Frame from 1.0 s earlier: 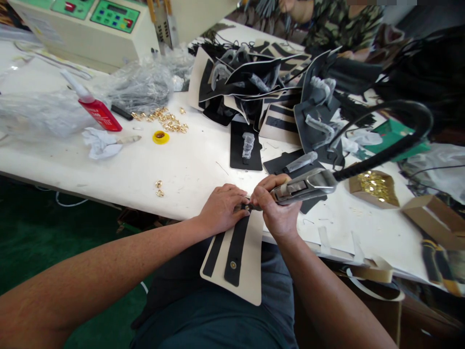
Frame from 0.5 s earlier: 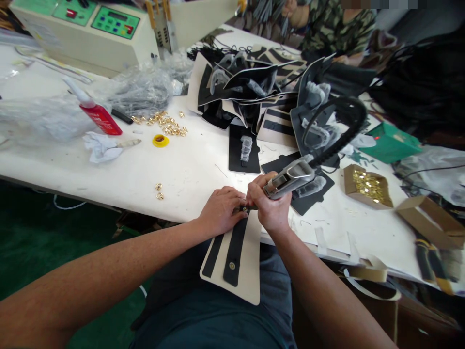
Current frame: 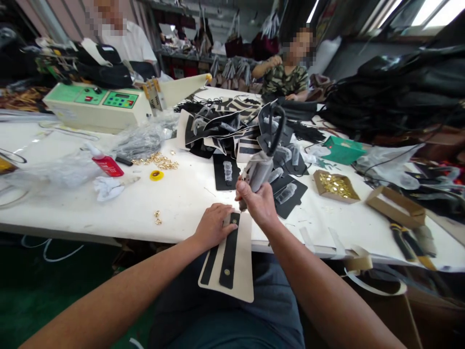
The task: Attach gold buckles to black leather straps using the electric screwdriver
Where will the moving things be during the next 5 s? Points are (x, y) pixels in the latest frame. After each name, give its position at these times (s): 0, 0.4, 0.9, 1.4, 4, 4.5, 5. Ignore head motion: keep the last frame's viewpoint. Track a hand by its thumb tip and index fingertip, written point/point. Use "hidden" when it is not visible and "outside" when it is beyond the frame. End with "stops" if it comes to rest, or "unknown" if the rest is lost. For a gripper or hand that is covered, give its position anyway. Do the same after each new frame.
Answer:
silver electric screwdriver: (256, 175) (254, 205) (292, 233) (292, 233) hidden hidden hidden
black and beige leather panel with straps: (229, 256) (245, 264) (245, 231) (231, 249) hidden (211, 203) hidden
left hand: (234, 227)/(236, 213) (235, 228)/(236, 215) (249, 226)/(238, 213) (175, 216)/(231, 229) unknown
right hand: (232, 183)/(236, 186) (244, 208)/(243, 197) unknown

